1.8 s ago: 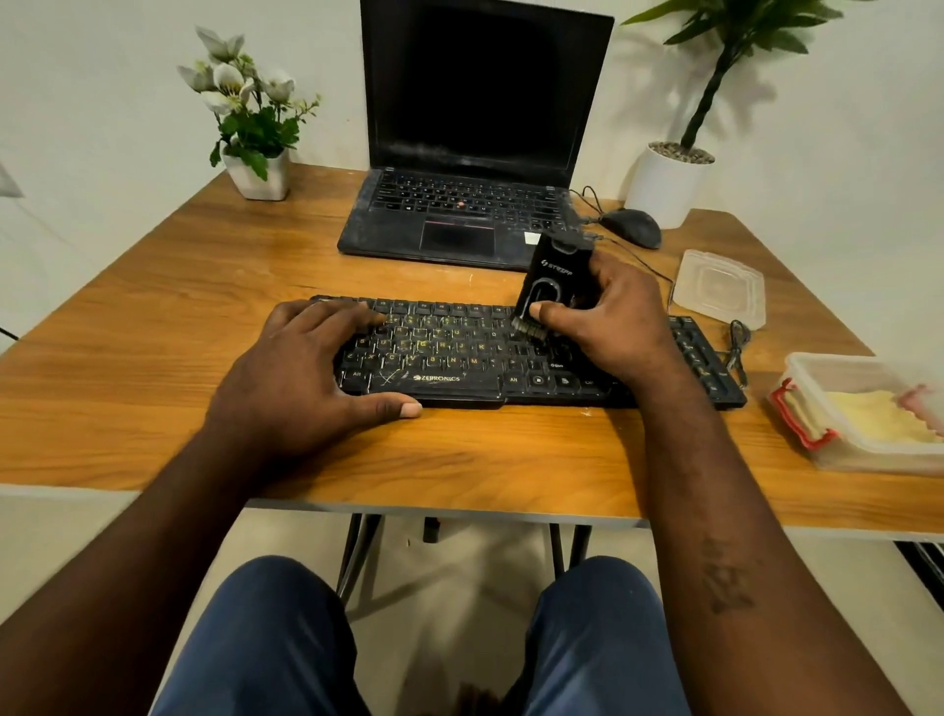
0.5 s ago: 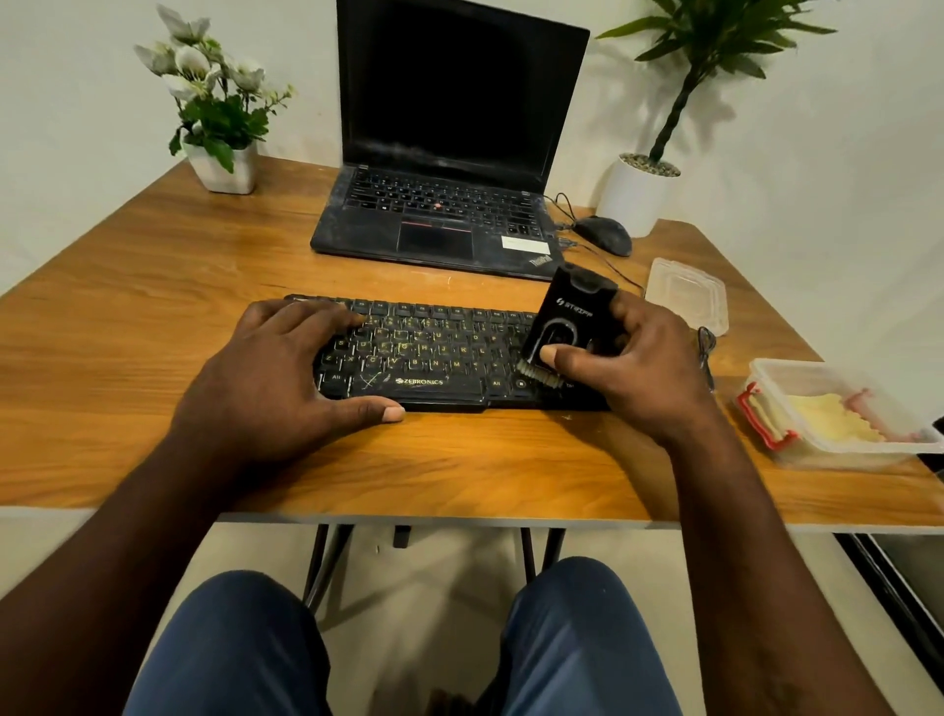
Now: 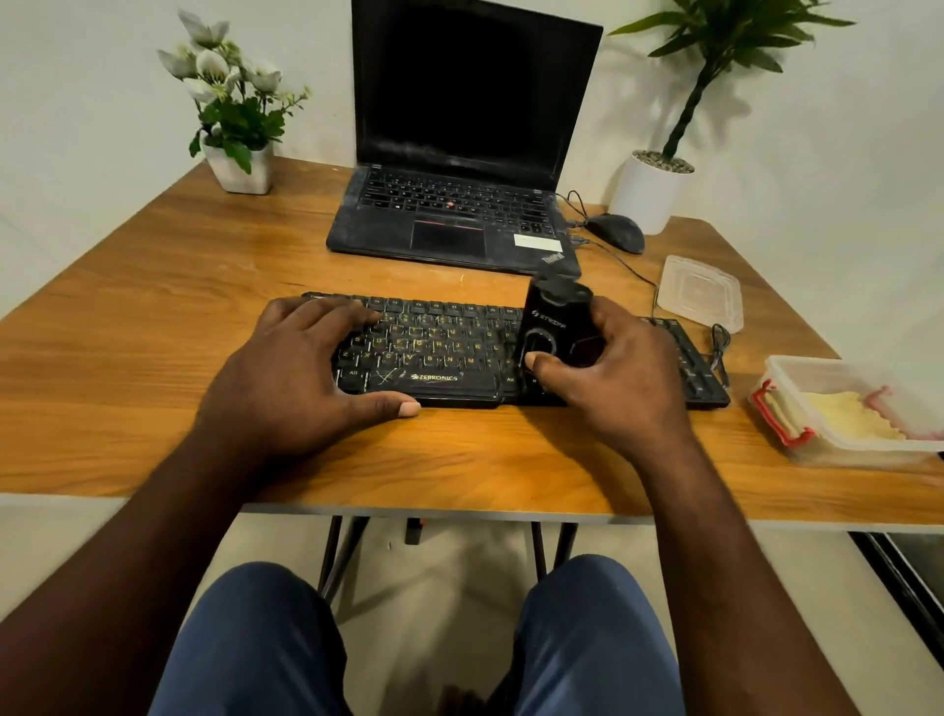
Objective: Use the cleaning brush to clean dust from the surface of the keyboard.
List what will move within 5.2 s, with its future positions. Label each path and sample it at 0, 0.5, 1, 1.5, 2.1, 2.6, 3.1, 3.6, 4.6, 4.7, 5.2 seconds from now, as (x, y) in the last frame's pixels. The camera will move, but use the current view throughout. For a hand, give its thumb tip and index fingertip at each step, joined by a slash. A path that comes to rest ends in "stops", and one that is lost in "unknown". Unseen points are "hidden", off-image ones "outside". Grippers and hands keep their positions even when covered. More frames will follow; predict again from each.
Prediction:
black cleaning brush: (555, 334) (625, 331) (601, 345) (544, 336) (606, 331) (562, 338) (571, 336) (526, 290) (499, 269) (497, 282) (502, 278)
right hand: (535, 352)/(567, 298) (597, 340)/(643, 299) (577, 363)/(619, 324) (514, 355)/(556, 314) (572, 346)/(623, 311) (538, 363)/(579, 316) (539, 354)/(586, 314) (505, 303)/(537, 270) (488, 298)/(500, 241) (494, 312)/(495, 258) (501, 308)/(500, 253)

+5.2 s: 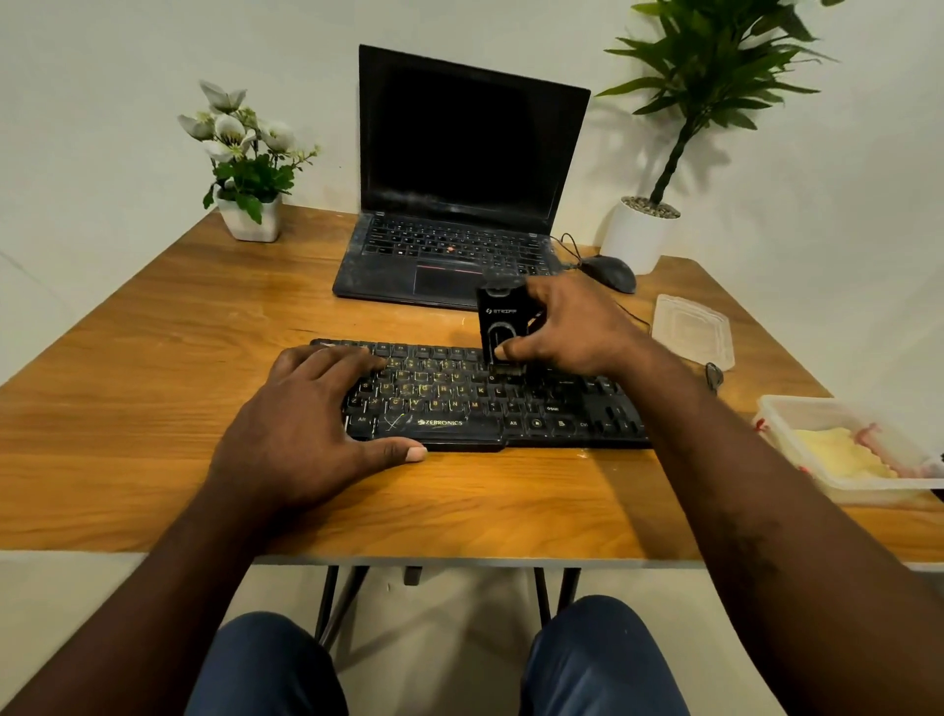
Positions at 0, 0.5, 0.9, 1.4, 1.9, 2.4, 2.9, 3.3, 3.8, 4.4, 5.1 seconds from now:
black cleaning brush: (504, 325) (522, 338) (543, 381) (551, 318) (492, 329) (490, 323) (462, 319) (400, 314) (399, 322) (447, 323) (479, 322)
left hand: (427, 443)/(385, 346) (428, 442)/(384, 346) (428, 443)/(384, 346) (429, 441)/(385, 347) (427, 444)/(384, 345) (422, 444)/(381, 335) (304, 360)/(264, 281) (299, 374)/(288, 296) (309, 365)/(311, 317) (336, 330)/(340, 338) (330, 334)/(336, 340)
right hand: (504, 354)/(502, 300) (518, 368)/(515, 323) (543, 415)/(535, 360) (532, 334)/(562, 296) (476, 351)/(507, 313) (471, 341)/(502, 301) (446, 341)/(475, 300) (384, 339)/(411, 292) (385, 351)/(397, 299) (444, 352)/(447, 301) (478, 350)/(475, 311)

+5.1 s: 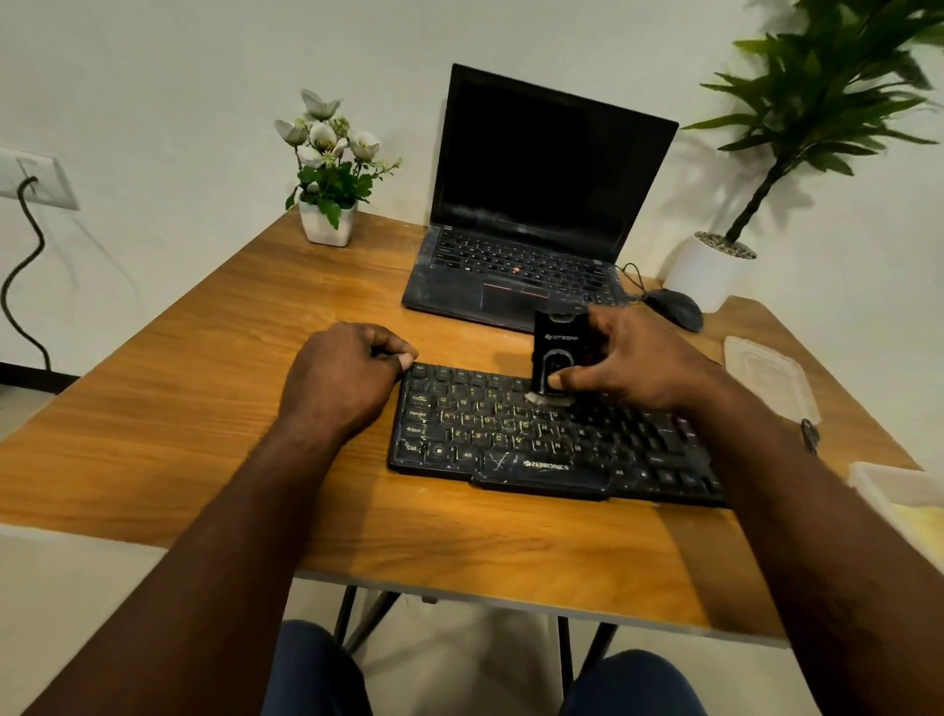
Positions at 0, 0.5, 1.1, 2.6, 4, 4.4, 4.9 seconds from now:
black cleaning brush: (561, 351) (457, 336) (597, 345) (578, 362) (571, 346) (461, 322) (673, 351)
right hand: (558, 380)/(556, 339) (453, 367)/(455, 316) (592, 374)/(592, 324) (559, 385)/(583, 338) (549, 362)/(586, 333) (445, 348)/(472, 311) (659, 377)/(679, 339)

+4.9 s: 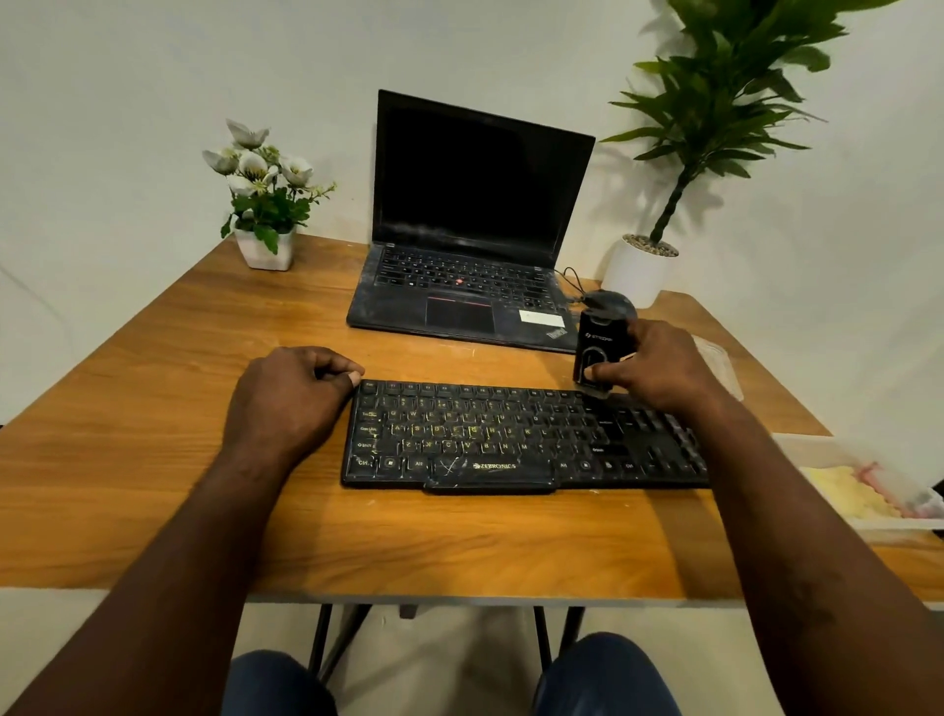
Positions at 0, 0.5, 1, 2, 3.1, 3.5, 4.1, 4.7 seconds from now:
black cleaning brush: (600, 348) (606, 360) (538, 348) (372, 354) (380, 364) (379, 391) (400, 399) (406, 394)
right hand: (590, 374)/(606, 337) (599, 382)/(611, 343) (538, 375)/(539, 334) (363, 382)/(371, 334) (370, 388)/(383, 346) (371, 422)/(372, 360) (399, 432)/(387, 367) (404, 423)/(395, 359)

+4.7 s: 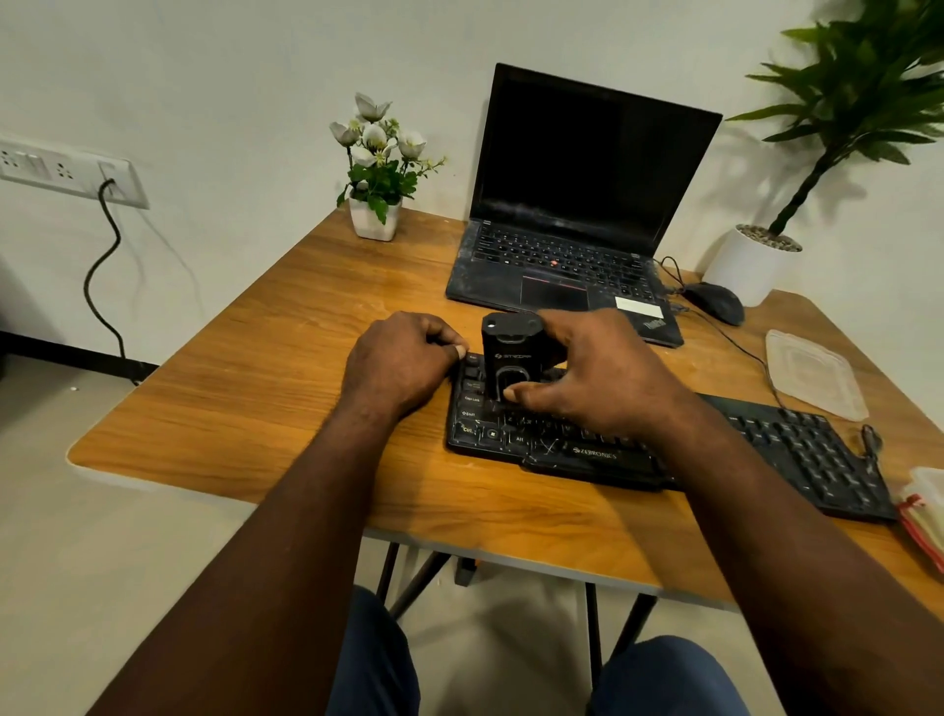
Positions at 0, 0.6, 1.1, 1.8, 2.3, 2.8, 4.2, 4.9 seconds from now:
black cleaning brush: (513, 366) (487, 352) (477, 346) (493, 325) (492, 320) (476, 352) (549, 392) (497, 394)
right hand: (510, 394)/(504, 331) (483, 383)/(481, 320) (473, 375)/(478, 314) (488, 352)/(494, 297) (477, 344)/(492, 298) (465, 379)/(476, 324) (538, 426)/(541, 354) (487, 430)/(492, 355)

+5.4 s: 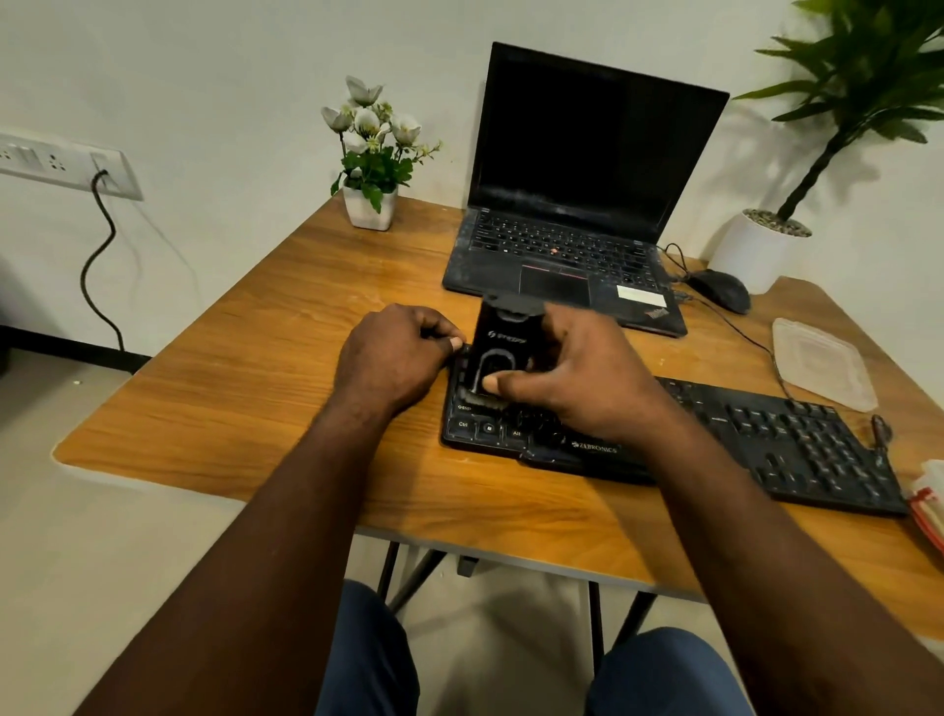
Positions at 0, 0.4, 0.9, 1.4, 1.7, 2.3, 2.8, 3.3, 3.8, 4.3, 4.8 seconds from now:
black cleaning brush: (503, 350) (523, 318) (462, 338) (552, 355) (563, 382) (617, 368) (587, 345) (554, 340) (605, 332) (685, 361) (702, 369)
left hand: (453, 331)/(456, 339) (455, 330)/(454, 335) (427, 330)/(438, 340) (458, 329)/(456, 335) (457, 328)/(458, 335) (529, 466)/(472, 314) (528, 462)/(476, 309) (529, 459)/(476, 312) (532, 458)/(477, 315) stops
right hand: (496, 386)/(499, 327) (518, 351)/(519, 296) (469, 370)/(459, 316) (552, 391)/(545, 339) (556, 419)/(560, 354) (600, 389)/(626, 337) (563, 362)/(600, 318) (537, 355)/(571, 315) (584, 345)/(623, 312) (661, 373)/(703, 343) (673, 383)/(718, 354)

